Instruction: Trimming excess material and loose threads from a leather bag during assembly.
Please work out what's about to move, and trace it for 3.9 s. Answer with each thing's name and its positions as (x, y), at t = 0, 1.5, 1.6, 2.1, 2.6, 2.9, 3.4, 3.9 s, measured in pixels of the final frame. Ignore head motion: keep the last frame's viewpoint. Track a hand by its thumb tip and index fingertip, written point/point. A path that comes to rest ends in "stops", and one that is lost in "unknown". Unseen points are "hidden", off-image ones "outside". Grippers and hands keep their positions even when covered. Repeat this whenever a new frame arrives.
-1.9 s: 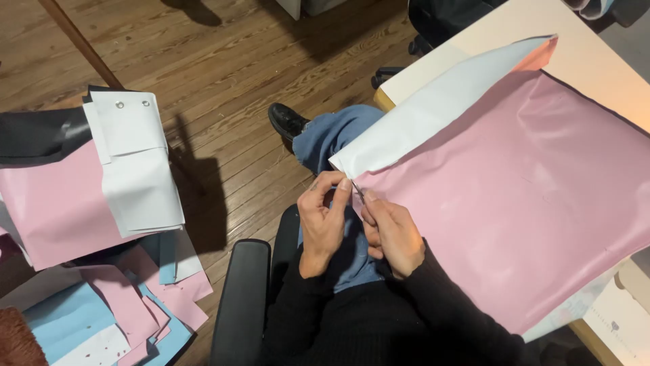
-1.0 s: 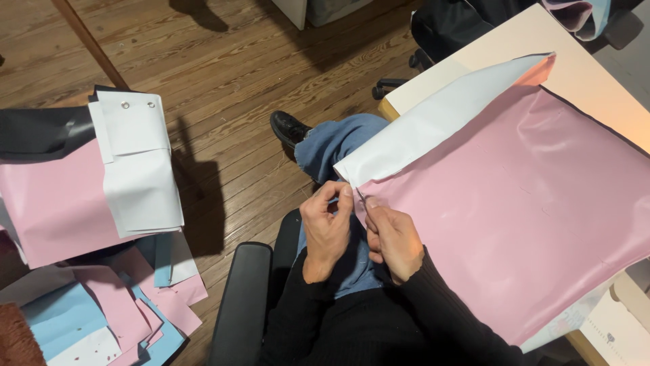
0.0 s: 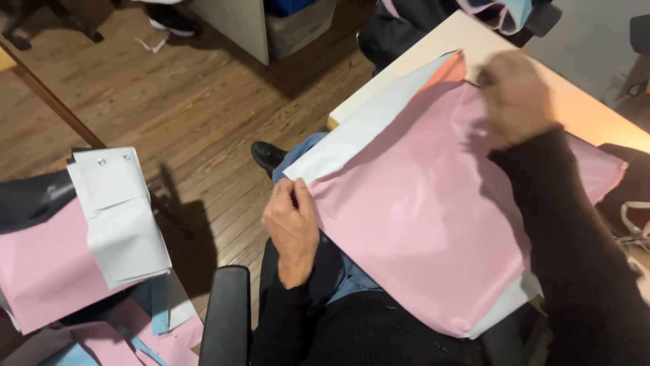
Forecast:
pink and white leather bag: (432, 193) outside (540, 71) (481, 124) (422, 112) (420, 90) (436, 101) (462, 115)
blue-handled thread snips: (479, 83) hidden (622, 139) (475, 150) (421, 82) (449, 87) (520, 100) (438, 229)
left hand: (299, 179)/(298, 194) (386, 23)/(372, 62) (375, 99)/(367, 124) (389, 200)/(387, 197) (388, 195)/(385, 191) (390, 178)/(390, 180) (404, 188)/(403, 186) (414, 189)/(409, 189)
right hand: (477, 97)/(479, 82) outside (623, 105)/(635, 98) (462, 163)/(448, 126) (431, 79)/(418, 56) (424, 57)/(415, 39) (495, 100)/(491, 95) (452, 219)/(422, 237)

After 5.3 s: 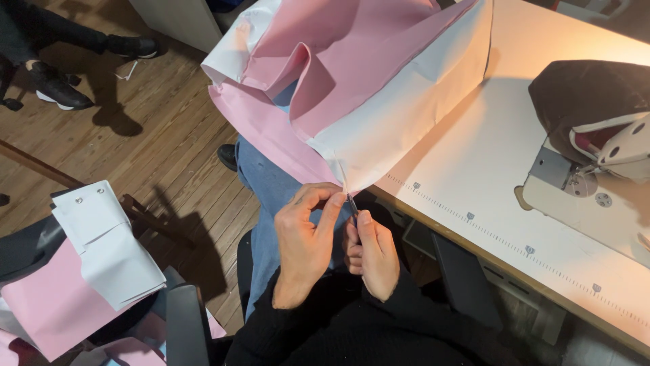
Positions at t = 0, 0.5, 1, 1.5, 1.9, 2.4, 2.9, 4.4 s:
pink and white leather bag: (355, 76) (351, 82) (355, 80) (351, 83) (356, 80) (352, 86) (347, 84) (350, 90)
left hand: (339, 195)/(337, 193) (337, 200)/(336, 198) (337, 202)/(337, 200) (332, 204)/(332, 203) (336, 202)/(330, 198) (327, 204)/(331, 204) (328, 201)/(332, 203) (329, 205)/(334, 209)
right hand: (366, 212)/(355, 241) (364, 212)/(364, 243) (365, 213)/(361, 243) (362, 214)/(359, 242) (354, 213)/(349, 240) (354, 218)/(350, 244) stops

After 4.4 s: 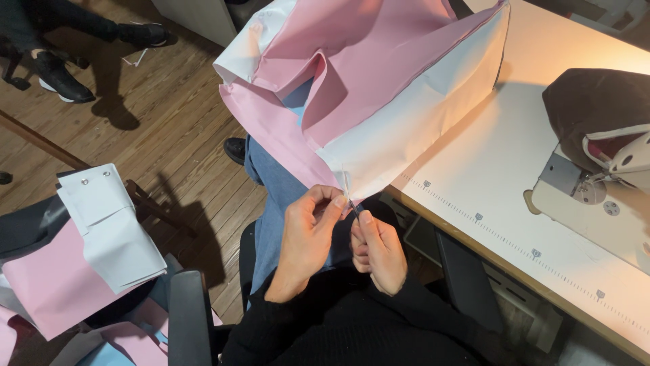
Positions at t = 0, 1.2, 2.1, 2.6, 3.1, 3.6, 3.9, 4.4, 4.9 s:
pink and white leather bag: (368, 83) (354, 83) (352, 80) (340, 82) (348, 83) (354, 86) stops
blue-handled thread snips: (356, 210) hidden hidden (331, 216) (330, 210) (330, 206) stops
left hand: (341, 197)/(345, 201) (307, 188)/(304, 188) (309, 193)/(312, 195) (307, 192)/(310, 193) (311, 191)/(314, 194) (313, 193)/(317, 196) (315, 194)/(318, 197) (314, 194)/(316, 197) (317, 196)/(322, 198)
right hand: (369, 212)/(367, 242) (361, 166)/(359, 143) (389, 163)/(387, 162) (338, 208)/(329, 230) (338, 204)/(333, 230) (337, 202)/(335, 226) stops

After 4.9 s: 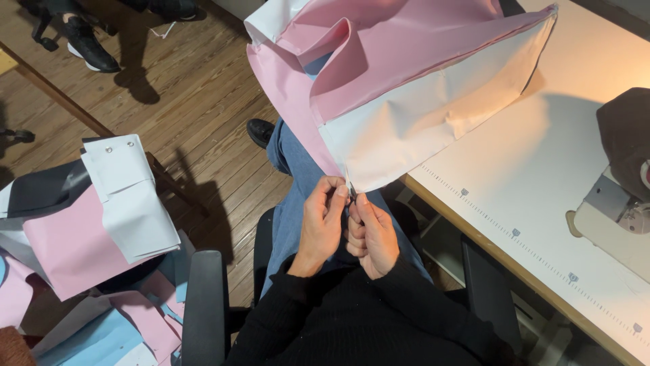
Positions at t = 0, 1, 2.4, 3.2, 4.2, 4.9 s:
blue-handled thread snips: (353, 195) (356, 201) (399, 133) (361, 192) (355, 189) (348, 196)
left hand: (343, 187)/(348, 189) (343, 191)/(349, 193) (342, 169)/(344, 172) (346, 175)/(345, 179) (341, 173)/(341, 179) (331, 174)/(331, 178)
right hand: (364, 194)/(361, 219) (366, 203)/(362, 226) (391, 140)/(410, 130) (371, 190)/(367, 217) (366, 189)/(367, 219) (357, 194)/(357, 221)

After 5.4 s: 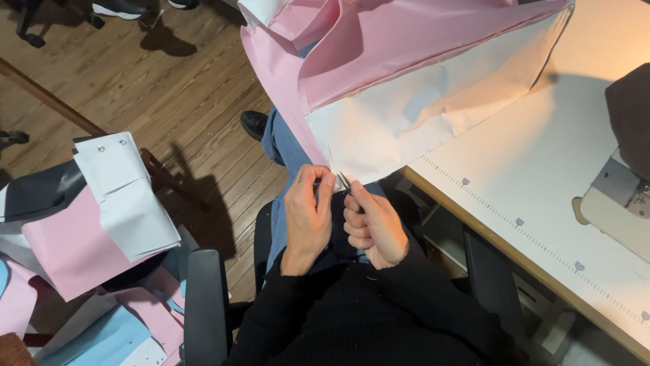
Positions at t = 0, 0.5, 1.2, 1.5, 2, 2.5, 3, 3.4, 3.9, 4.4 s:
pink and white leather bag: (394, 69) (395, 69) (394, 71) (392, 71) (393, 72) (391, 70) (393, 72) (392, 72) (388, 71) (404, 52)
blue-handled thread snips: (346, 185) (347, 187) (346, 187) (344, 188) (346, 189) (345, 190) (347, 190) (344, 190) (414, 149) (419, 124)
left hand: (330, 173)/(327, 177) (328, 173)/(328, 179) (328, 174)/(328, 180) (329, 174)/(329, 180) (327, 174)/(328, 182) (327, 174)/(328, 181) (327, 176)/(329, 182) (330, 178)/(331, 184) (329, 176)/(322, 177) (378, 142)/(375, 133)
right hand: (357, 181)/(357, 208) (357, 184)/(360, 213) (357, 186)/(356, 214) (355, 187)/(357, 217) (357, 187)/(358, 217) (356, 188)/(357, 217) (358, 190)/(359, 220) (356, 190)/(359, 221) (416, 159)/(406, 176) (411, 133)/(430, 128)

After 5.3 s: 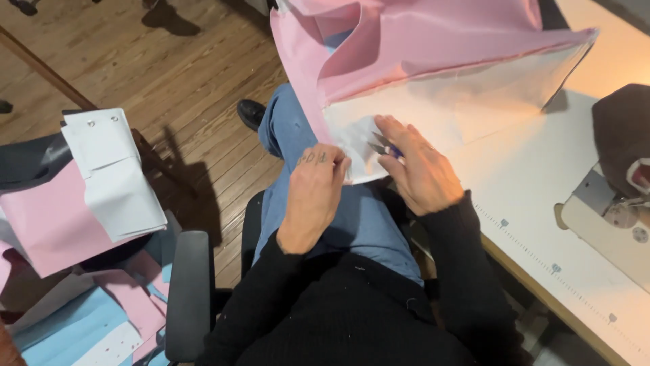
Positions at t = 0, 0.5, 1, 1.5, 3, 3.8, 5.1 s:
pink and white leather bag: (416, 71) (425, 82) (427, 82) (432, 80) (428, 74) (432, 74) (434, 65)
blue-handled thread snips: (388, 147) (385, 147) (457, 147) (358, 197) (351, 184) (353, 185) (424, 102)
left hand: (347, 163)/(339, 160) (343, 157)/(338, 165) (340, 170)/(334, 171) (338, 171)/(335, 175) (338, 173)/(338, 176) (339, 175)/(338, 178) (342, 152)/(339, 155)
right hand: (382, 158)/(383, 117) (381, 154)/(393, 124) (456, 155)/(439, 166) (366, 192)/(356, 215) (362, 185)/(356, 211) (362, 184)/(355, 207) (415, 111)/(430, 114)

